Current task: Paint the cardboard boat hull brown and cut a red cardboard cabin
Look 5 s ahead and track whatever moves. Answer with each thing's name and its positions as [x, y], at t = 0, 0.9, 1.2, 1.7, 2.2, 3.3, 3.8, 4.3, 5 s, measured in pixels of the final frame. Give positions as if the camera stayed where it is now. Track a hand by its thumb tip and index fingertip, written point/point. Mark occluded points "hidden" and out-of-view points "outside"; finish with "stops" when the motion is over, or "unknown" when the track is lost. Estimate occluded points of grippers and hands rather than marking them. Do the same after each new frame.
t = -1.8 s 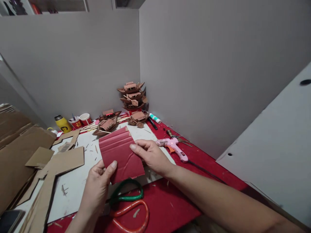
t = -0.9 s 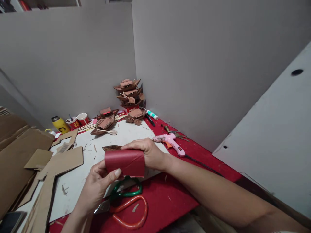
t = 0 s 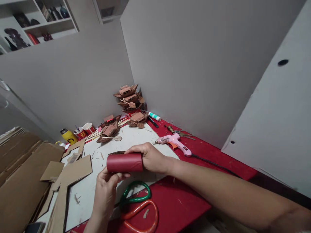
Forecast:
red cardboard cabin piece: [124, 162] [130, 154] [130, 156] [131, 159] [130, 160] [132, 160] [133, 160] [132, 161] [127, 153]
brown cardboard boat hull: [118, 153] [118, 153] [118, 153] [118, 153] [118, 153] [118, 153] [136, 167] [137, 167] [126, 145]
left hand: [122, 172]/[121, 167] [125, 159]/[121, 157] [126, 162]/[122, 158] [126, 164]/[126, 161] [125, 158]/[122, 153] [126, 162]/[122, 154] [122, 166]/[117, 159] [128, 169]/[123, 156] [116, 167]/[109, 153]
right hand: [134, 159]/[123, 158] [142, 149]/[136, 150] [143, 151]/[135, 150] [144, 154]/[139, 154] [143, 154]/[139, 155] [145, 154]/[140, 155] [144, 154]/[140, 155] [145, 154]/[138, 154] [137, 146]/[127, 141]

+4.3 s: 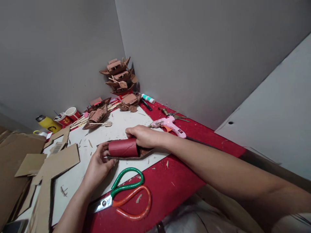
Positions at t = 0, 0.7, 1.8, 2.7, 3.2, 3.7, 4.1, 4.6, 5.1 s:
red cardboard cabin piece: [123, 148] [116, 142] [122, 147] stops
brown cardboard boat hull: [128, 157] [112, 135] [127, 157] [127, 158] stops
left hand: [118, 158]/[112, 145] [104, 158]/[92, 144] [117, 157]/[108, 139] [117, 159]/[110, 140] stops
right hand: [137, 140]/[129, 140] [127, 134]/[115, 128] [135, 140]/[121, 134] [135, 141]/[120, 137] [135, 142]/[120, 139] [135, 142]/[120, 139] [135, 143]/[121, 139] [139, 142]/[124, 137] [126, 156]/[121, 141]

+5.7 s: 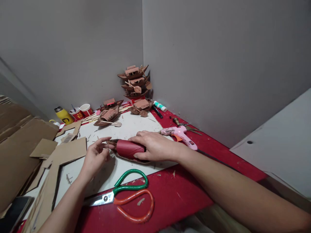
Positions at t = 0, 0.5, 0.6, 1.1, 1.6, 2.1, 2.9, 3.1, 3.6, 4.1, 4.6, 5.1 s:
red cardboard cabin piece: [130, 150] [131, 150] [130, 149] [131, 150] [131, 149] [131, 149] [133, 147] [133, 147] [131, 148] [130, 143] [126, 139] [129, 146]
brown cardboard boat hull: [132, 159] [132, 159] [132, 159] [132, 159] [132, 158] [133, 158] [137, 157] [137, 157] [134, 157] [132, 153] [121, 138] [131, 155]
left hand: [111, 150]/[112, 139] [121, 150]/[118, 142] [121, 150]/[118, 143] [121, 151]/[119, 144] [120, 150]/[118, 141] [131, 160]/[128, 139] [129, 156]/[130, 138] [129, 157]/[129, 138] [121, 156]/[117, 131] [123, 152]/[113, 130] [110, 153]/[104, 135] [124, 156]/[115, 134]
right hand: [136, 156]/[129, 144] [136, 157]/[129, 144] [137, 157]/[129, 145] [136, 157]/[130, 144] [136, 153]/[129, 143] [136, 156]/[131, 144] [147, 146]/[142, 143] [147, 144]/[141, 143] [148, 146]/[142, 146] [147, 141]/[140, 141] [140, 132]/[133, 131] [144, 142]/[138, 142]

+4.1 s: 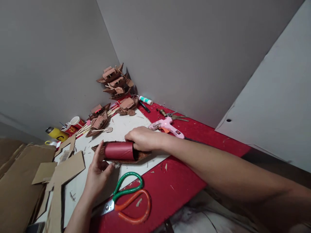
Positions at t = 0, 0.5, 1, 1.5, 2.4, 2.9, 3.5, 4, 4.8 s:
red cardboard cabin piece: [120, 151] [112, 150] [120, 153] [122, 155] [121, 157] [117, 151] [115, 187] [120, 181] [107, 157]
brown cardboard boat hull: [123, 160] [106, 150] [124, 161] [127, 163] [123, 165] [117, 158] [114, 190] [120, 188] [106, 167]
left hand: [114, 162]/[101, 142] [102, 165]/[88, 154] [116, 165]/[105, 144] [117, 166]/[109, 147] [92, 153]/[90, 147] [94, 153]/[94, 146] [100, 154]/[111, 150] [112, 156]/[118, 154] [97, 154]/[116, 153]
right hand: [135, 144]/[130, 146] [123, 140]/[117, 140] [133, 145]/[129, 146] [131, 146]/[125, 146] [134, 166]/[116, 136] [128, 162]/[112, 134] [110, 179]/[106, 148] [113, 151]/[116, 156] [120, 129]/[119, 135]

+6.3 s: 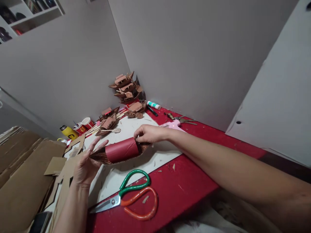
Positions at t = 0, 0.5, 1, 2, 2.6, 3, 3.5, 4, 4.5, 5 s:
red cardboard cabin piece: [122, 150] [128, 155] [126, 160] [128, 161] [131, 157] stops
brown cardboard boat hull: [121, 157] [129, 164] [126, 169] [131, 169] [134, 165] [133, 162] [134, 164] stops
left hand: [92, 148]/[99, 138] [114, 160]/[114, 147] [115, 164]/[117, 150] [118, 166]/[120, 153] [122, 162]/[121, 153] stops
right hand: [139, 141]/[135, 146] [143, 144]/[137, 144] [129, 166]/[119, 154] [133, 162]/[124, 154] [130, 130]/[141, 136] [130, 130]/[141, 136] [128, 135]/[137, 139] [128, 136]/[136, 141] [127, 136]/[136, 141] [130, 130]/[140, 138]

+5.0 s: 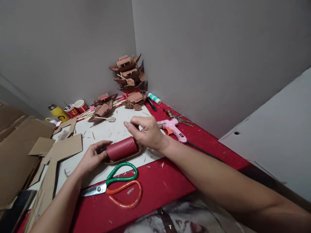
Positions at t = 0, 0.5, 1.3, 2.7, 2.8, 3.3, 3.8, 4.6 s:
red cardboard cabin piece: [122, 149] [123, 150] [123, 149] [116, 140] [116, 140] [118, 141] [114, 142] [120, 144]
brown cardboard boat hull: [123, 157] [126, 158] [124, 158] [118, 132] [119, 132] [121, 133] [117, 143] [122, 148]
left hand: [113, 151]/[113, 143] [110, 152]/[112, 144] [110, 152]/[114, 145] [96, 142]/[102, 135] [96, 143]/[102, 135] [100, 142]/[106, 136] [110, 146]/[109, 145] [110, 150]/[113, 147]
right hand: [126, 124]/[135, 134] [129, 125]/[137, 135] [127, 124]/[136, 133] [144, 127]/[151, 137] [144, 126]/[151, 137] [145, 123]/[152, 133] [147, 123]/[156, 134] [136, 139]/[133, 137]

